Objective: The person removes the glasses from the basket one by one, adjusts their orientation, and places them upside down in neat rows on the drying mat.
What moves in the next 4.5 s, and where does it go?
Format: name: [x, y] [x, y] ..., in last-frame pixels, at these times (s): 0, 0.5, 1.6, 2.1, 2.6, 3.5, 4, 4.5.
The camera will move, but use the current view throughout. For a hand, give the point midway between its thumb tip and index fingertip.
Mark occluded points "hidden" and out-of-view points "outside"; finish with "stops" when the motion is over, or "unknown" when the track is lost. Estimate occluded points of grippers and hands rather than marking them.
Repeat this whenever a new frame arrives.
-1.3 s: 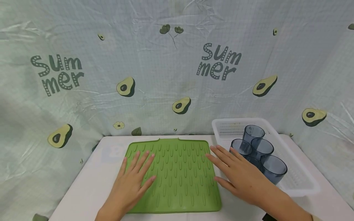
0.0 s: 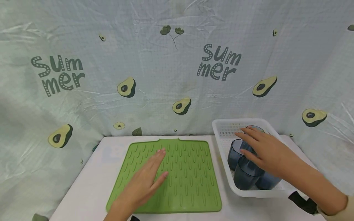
left hand: [165, 162] [160, 158] [159, 158] [160, 159] [159, 159] [165, 160] [175, 160] [178, 161]
right hand: [235, 143] [240, 135] [255, 128] [258, 131] [253, 133] [249, 135] [248, 132] [245, 130]

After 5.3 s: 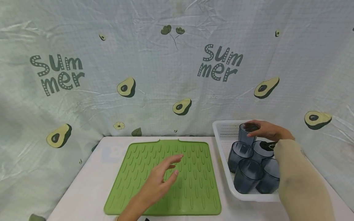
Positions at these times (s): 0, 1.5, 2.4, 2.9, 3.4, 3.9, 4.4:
blue translucent drinking glass: [248, 134] [252, 120] [250, 121] [247, 121] [245, 124] [242, 128] [234, 130]
left hand: [179, 164] [189, 164] [189, 164] [192, 162] [197, 157] [202, 155] [204, 153]
right hand: [243, 130] [247, 112] [246, 114] [242, 115] [239, 118] [237, 123] [233, 125]

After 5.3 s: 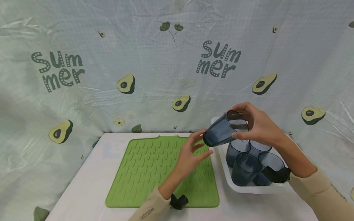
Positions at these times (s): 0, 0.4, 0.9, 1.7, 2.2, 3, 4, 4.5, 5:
blue translucent drinking glass: [225, 129] [223, 131] [221, 134] [216, 137] [213, 137] [210, 139] [203, 137] [192, 136] [182, 134]
left hand: [207, 141] [205, 141] [203, 143] [194, 134] [194, 128] [199, 131] [199, 128] [190, 127] [180, 125]
right hand: [229, 123] [228, 124] [227, 126] [225, 137] [217, 140] [215, 143] [218, 141] [237, 141] [243, 143]

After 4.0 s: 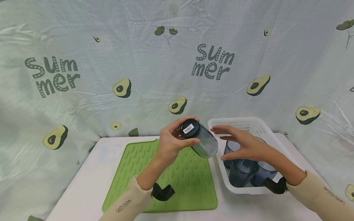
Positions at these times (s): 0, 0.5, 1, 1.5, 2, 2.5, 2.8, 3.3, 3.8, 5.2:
blue translucent drinking glass: [199, 139] [188, 138] [178, 136] [171, 136] [165, 136] [160, 137] [157, 138] [152, 140] [150, 140] [144, 140]
left hand: [195, 129] [186, 129] [176, 127] [170, 127] [164, 127] [159, 127] [155, 128] [151, 131] [149, 131] [143, 131]
right hand: [214, 142] [232, 142] [239, 143] [243, 143] [248, 143] [254, 145] [256, 145] [253, 146] [252, 147] [249, 139]

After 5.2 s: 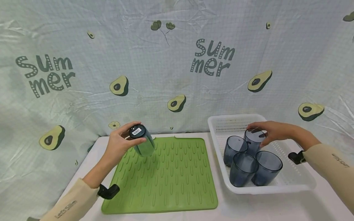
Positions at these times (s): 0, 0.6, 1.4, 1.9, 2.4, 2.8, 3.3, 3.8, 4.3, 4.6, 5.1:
blue translucent drinking glass: [142, 140] [140, 139] [137, 140] [135, 140] [134, 139] [134, 141] [134, 144] stops
left hand: [141, 131] [139, 130] [136, 129] [134, 129] [133, 127] [132, 129] [132, 133] stops

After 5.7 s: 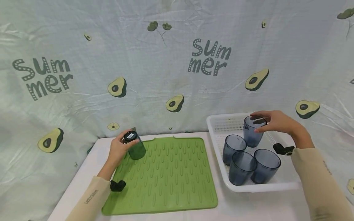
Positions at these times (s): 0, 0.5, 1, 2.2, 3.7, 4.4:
blue translucent drinking glass: [254, 131] [255, 126] [257, 125] [259, 124] [253, 121] [246, 123]
left hand: [133, 134] [133, 134] [131, 134] [135, 132] [153, 143] [157, 147]
right hand: [250, 124] [251, 119] [253, 118] [255, 117] [250, 116] [242, 120]

